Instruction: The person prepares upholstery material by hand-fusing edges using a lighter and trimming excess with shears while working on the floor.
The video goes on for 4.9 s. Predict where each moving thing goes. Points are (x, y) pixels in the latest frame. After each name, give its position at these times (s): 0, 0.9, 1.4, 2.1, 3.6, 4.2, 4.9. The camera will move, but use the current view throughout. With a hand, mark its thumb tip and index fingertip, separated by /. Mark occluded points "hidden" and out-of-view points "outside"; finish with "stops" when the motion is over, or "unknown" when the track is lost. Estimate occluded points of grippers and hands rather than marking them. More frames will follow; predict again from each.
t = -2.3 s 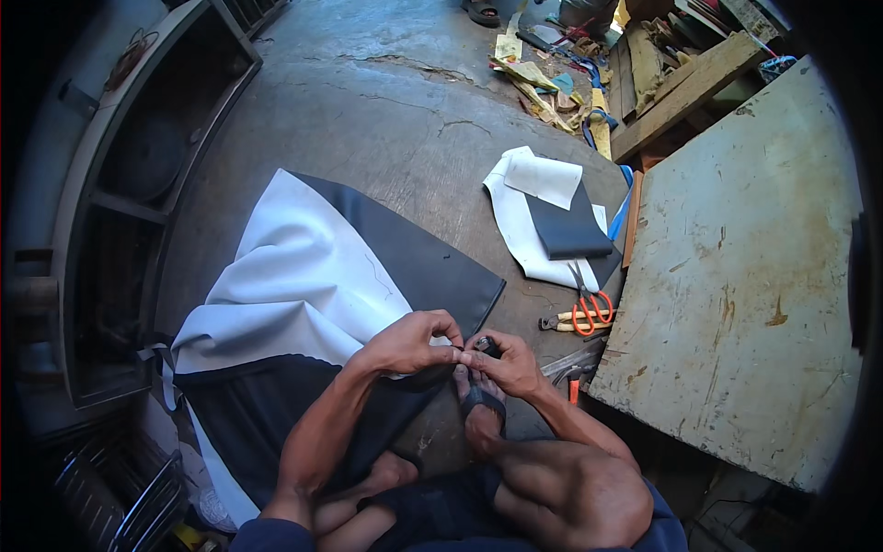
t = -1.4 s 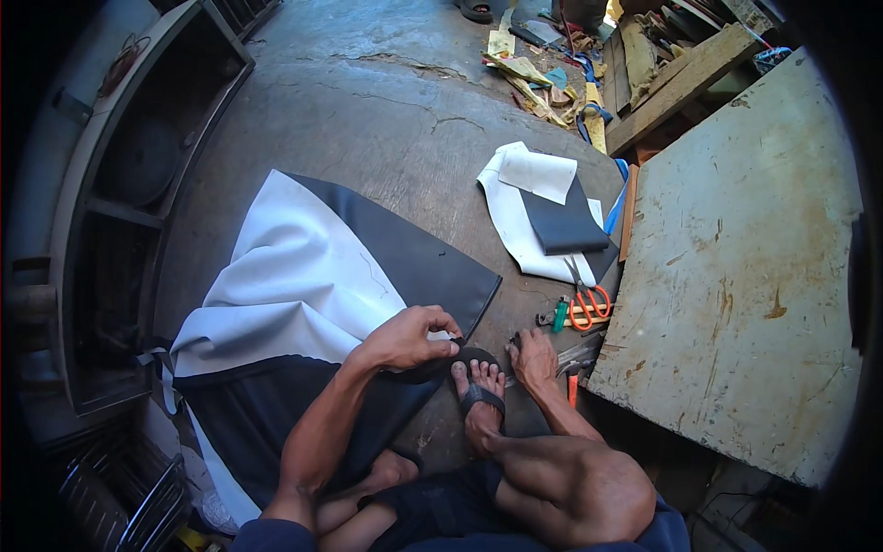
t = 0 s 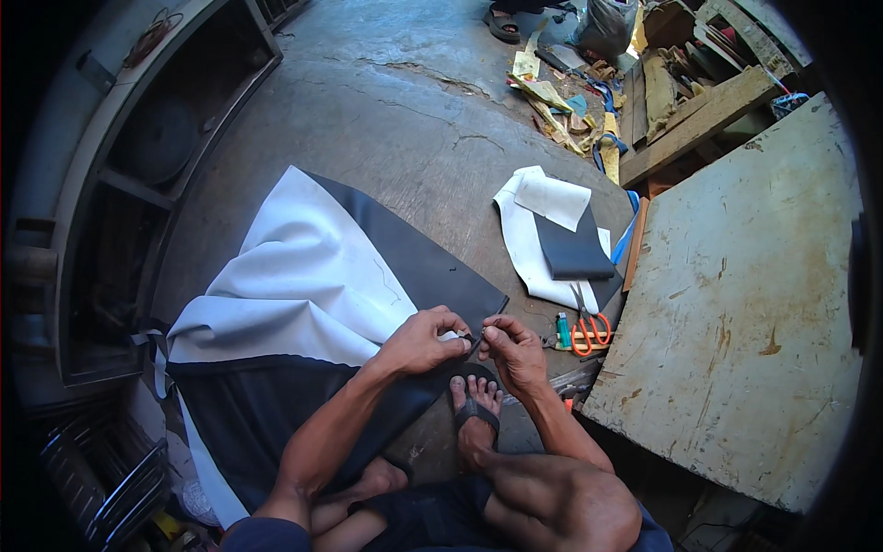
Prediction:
black and white upholstery cover: (315, 335) (312, 336) (312, 336) (313, 336) (317, 317) (282, 334) (269, 346)
left hand: (466, 347)/(465, 336) (464, 345)/(463, 336) (467, 346)/(465, 337) (464, 344)/(461, 337) (388, 315)/(383, 309) (393, 338)/(391, 332) (360, 349)/(358, 342)
right hand: (489, 332)/(485, 323) (480, 346)/(477, 330) (484, 341)/(478, 330) (478, 344)/(472, 332) (485, 306)/(497, 303) (408, 349)/(397, 312) (390, 332)/(385, 322)

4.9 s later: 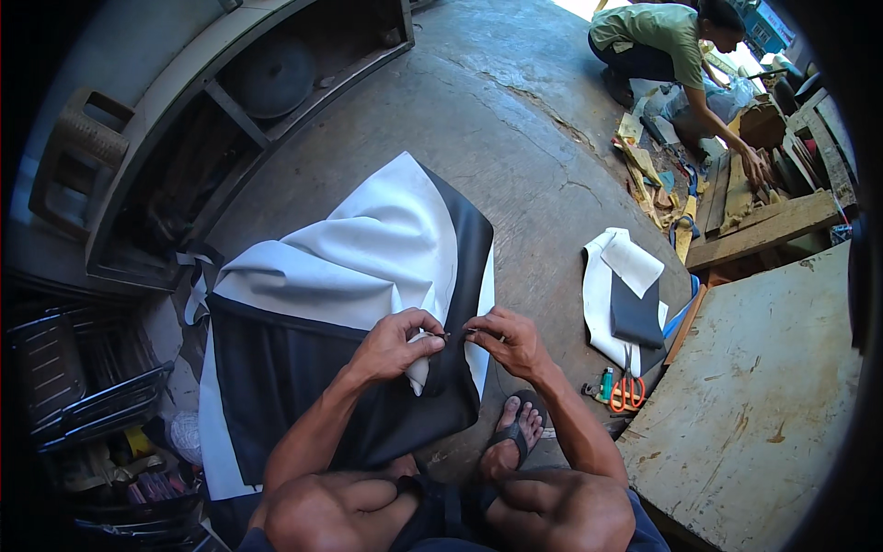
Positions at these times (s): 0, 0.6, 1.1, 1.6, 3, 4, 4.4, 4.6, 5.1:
black and white upholstery cover: (348, 315) (340, 317) (359, 313) (370, 314) (400, 308) (400, 312) (400, 312) (390, 311) (381, 310)
orange-handled shears: (626, 385) (626, 385) (626, 385) (629, 377) (577, 382) (574, 363) (604, 366) stops
left hand: (441, 346)/(439, 339) (469, 359)/(469, 350) (461, 361)/(460, 354) (503, 361)/(504, 354) (575, 335)/(568, 332) (571, 338)/(565, 337) (550, 320)/(549, 310) (521, 354)/(530, 348) (521, 363)/(525, 348)
right hand: (472, 340)/(470, 329) (538, 276)/(535, 277) (599, 350)/(620, 341) (617, 385)/(632, 379) (578, 380)/(557, 391) (580, 354)/(555, 364) (601, 364)/(607, 369) (573, 368)/(582, 361) (532, 356)/(536, 352)

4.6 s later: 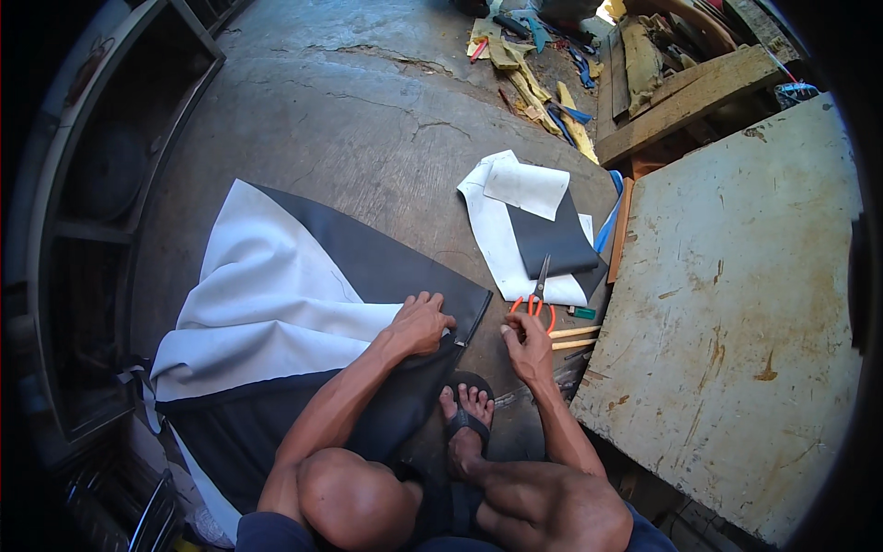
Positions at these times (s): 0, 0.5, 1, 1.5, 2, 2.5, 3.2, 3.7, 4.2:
black and white upholstery cover: (292, 349) (278, 357) (261, 370) (245, 378) (274, 364) (245, 379) (238, 390) stops
left hand: (441, 334)/(449, 322) (436, 352)/(438, 329) (387, 340)/(387, 327) (366, 371)/(366, 342) (356, 359)/(358, 348) (339, 348)/(342, 339) (319, 356)/(320, 348) (332, 359)/(333, 342) (343, 369)/(342, 351)
right hand: (502, 329)/(511, 316) (445, 340)/(450, 333) (412, 346)/(420, 319) (390, 356)/(391, 340) (485, 308)/(496, 301) (368, 359)/(363, 334) (343, 361)/(342, 350) (351, 362)/(345, 349) (365, 368)/(362, 356)

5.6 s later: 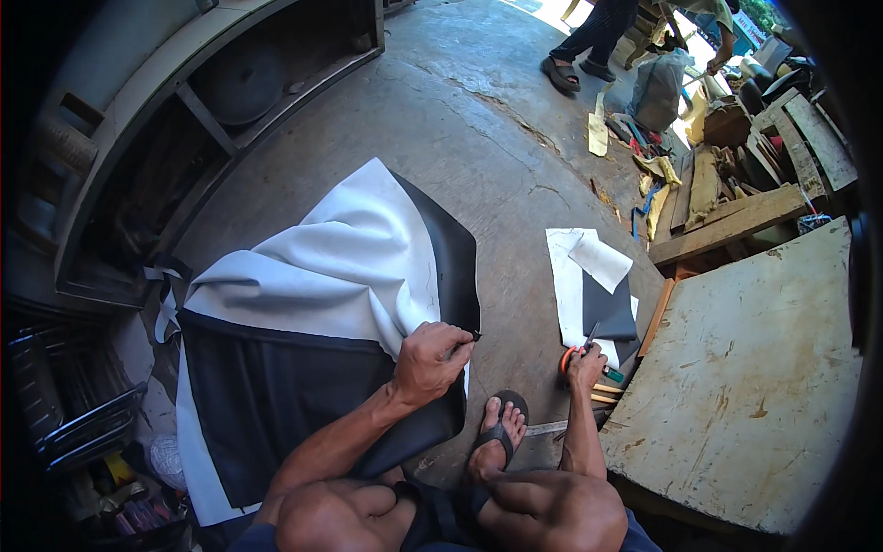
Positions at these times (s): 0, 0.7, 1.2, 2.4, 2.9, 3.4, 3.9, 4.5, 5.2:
orange-handled shears: (577, 353) (538, 375) (517, 375) (514, 380) (514, 383) (515, 385) (556, 389) (574, 387) (574, 387)
left hand: (470, 345)/(467, 339) (489, 342)/(489, 334) (494, 339)/(492, 334) (492, 346)/(495, 336) (488, 350)/(495, 341) (494, 348)/(494, 343) (486, 341)/(482, 334) (457, 339)/(457, 319) (454, 332)/(454, 325)
right hand: (578, 349)/(592, 346) (518, 383)/(533, 371) (497, 385)/(524, 360) (486, 389)/(508, 364) (482, 391)/(506, 366) (485, 387)/(507, 371) (551, 369)/(566, 346) (481, 333)/(480, 325) (473, 343)/(476, 331)

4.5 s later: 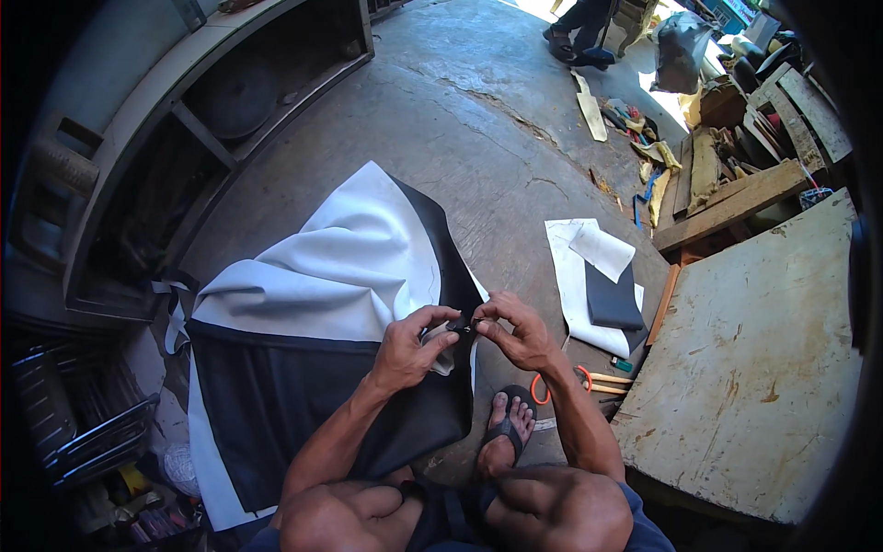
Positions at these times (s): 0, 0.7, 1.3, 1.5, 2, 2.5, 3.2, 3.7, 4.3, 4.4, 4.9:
left hand: (454, 335)/(454, 316) (451, 329)/(451, 323) (455, 329)/(455, 323) (456, 326)/(455, 321) (460, 331)/(459, 324) (460, 332)/(460, 325) (465, 335)/(465, 327) (468, 336)/(467, 332) (471, 340)/(475, 329) stops
right hand: (478, 329)/(477, 320) (469, 339)/(472, 327) (470, 339)/(471, 331) (469, 338)/(472, 329) (471, 341)/(473, 330) (477, 341)/(479, 331) (481, 345)/(484, 332) (484, 346)/(487, 334) stops

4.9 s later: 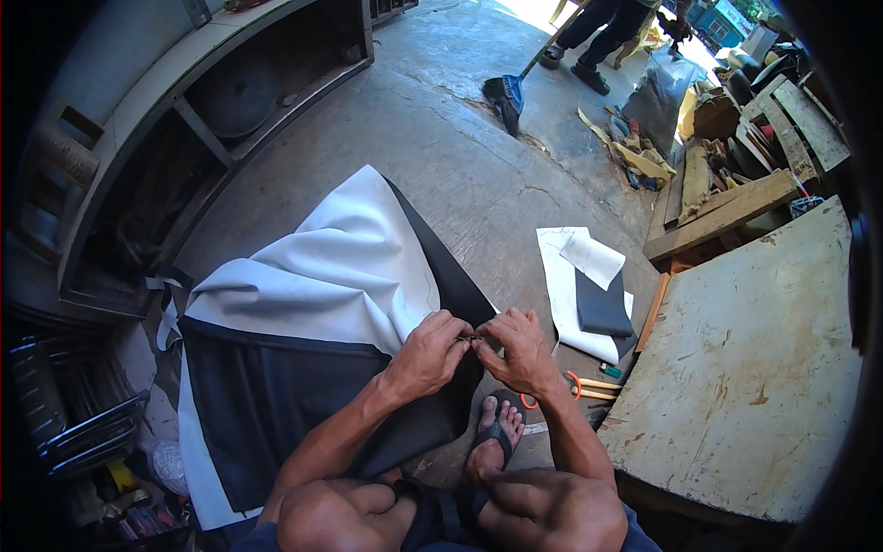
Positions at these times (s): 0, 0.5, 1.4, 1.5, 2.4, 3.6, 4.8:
left hand: (466, 344)/(468, 333) (461, 337)/(465, 327) (464, 337)/(464, 330) (464, 337)/(463, 330) (463, 339)/(463, 333) (434, 330)/(435, 323) (449, 353)/(450, 346)
right hand: (478, 345)/(482, 337) (477, 343)/(478, 332) (476, 337)/(476, 332) (477, 338)/(476, 332) (474, 341)/(477, 334) (482, 373)/(471, 362) (472, 363)/(472, 353)

